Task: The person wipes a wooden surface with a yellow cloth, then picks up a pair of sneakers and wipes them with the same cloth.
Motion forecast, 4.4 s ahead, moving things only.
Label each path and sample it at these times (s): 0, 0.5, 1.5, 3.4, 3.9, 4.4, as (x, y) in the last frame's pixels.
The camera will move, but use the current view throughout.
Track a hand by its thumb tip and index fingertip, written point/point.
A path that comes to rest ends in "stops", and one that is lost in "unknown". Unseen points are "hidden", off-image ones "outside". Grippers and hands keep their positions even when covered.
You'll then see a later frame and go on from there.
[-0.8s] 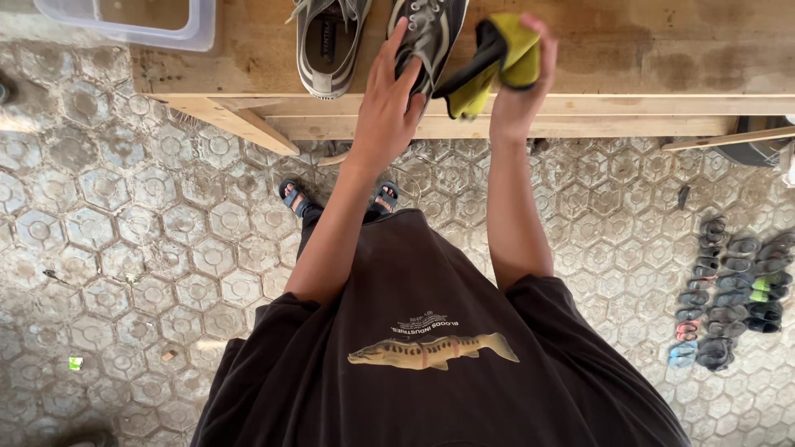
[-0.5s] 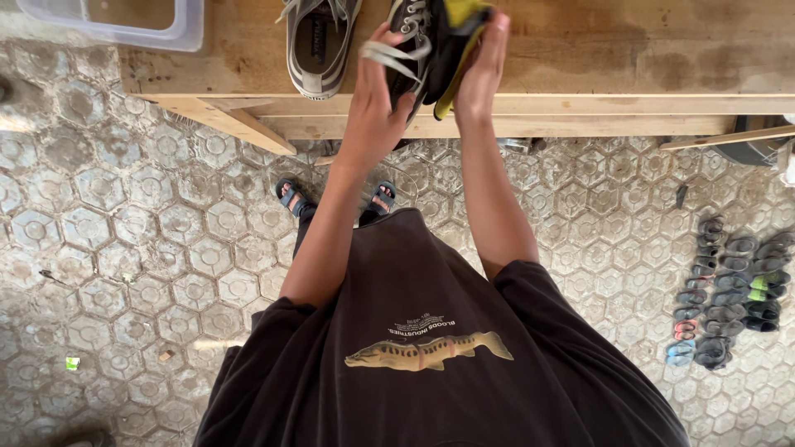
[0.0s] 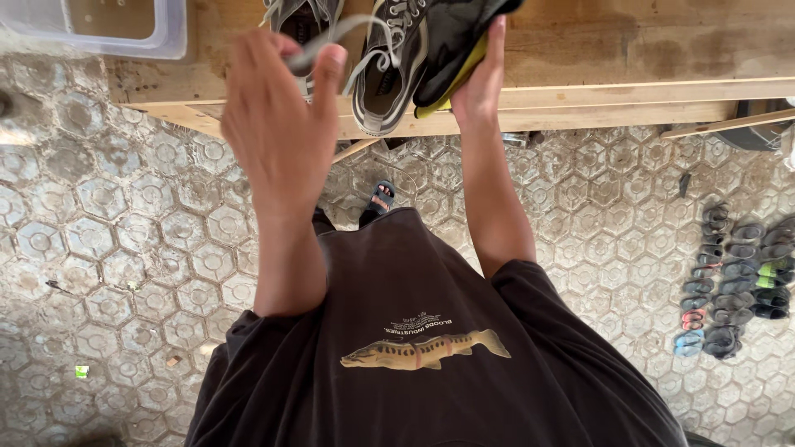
yellow and dark gray cloth: (455, 52) (451, 50) hidden hidden (390, 52) (424, 79)
dark gray sneaker with white laces: (391, 60) (397, 30) (396, 35) (391, 16) (400, 19) (390, 39)
left hand: (329, 49)/(284, 55) (407, 60)/(383, 68) (406, 47)/(405, 44) (398, 43)/(395, 40) (382, 52)/(382, 38) (387, 41)/(390, 36)

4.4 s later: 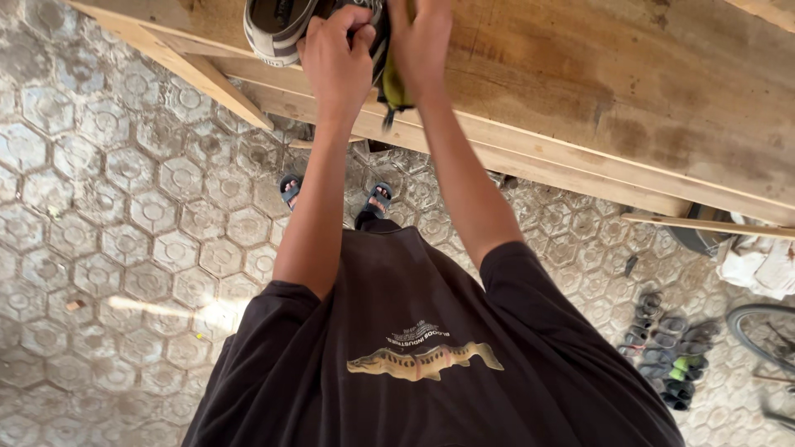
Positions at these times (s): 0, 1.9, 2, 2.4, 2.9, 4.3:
yellow and dark gray cloth: (394, 77) hidden hidden outside outside outside
dark gray sneaker with white laces: (368, 25) outside outside outside outside outside
left hand: (364, 25)/(368, 22) (365, 1)/outside outside outside outside outside

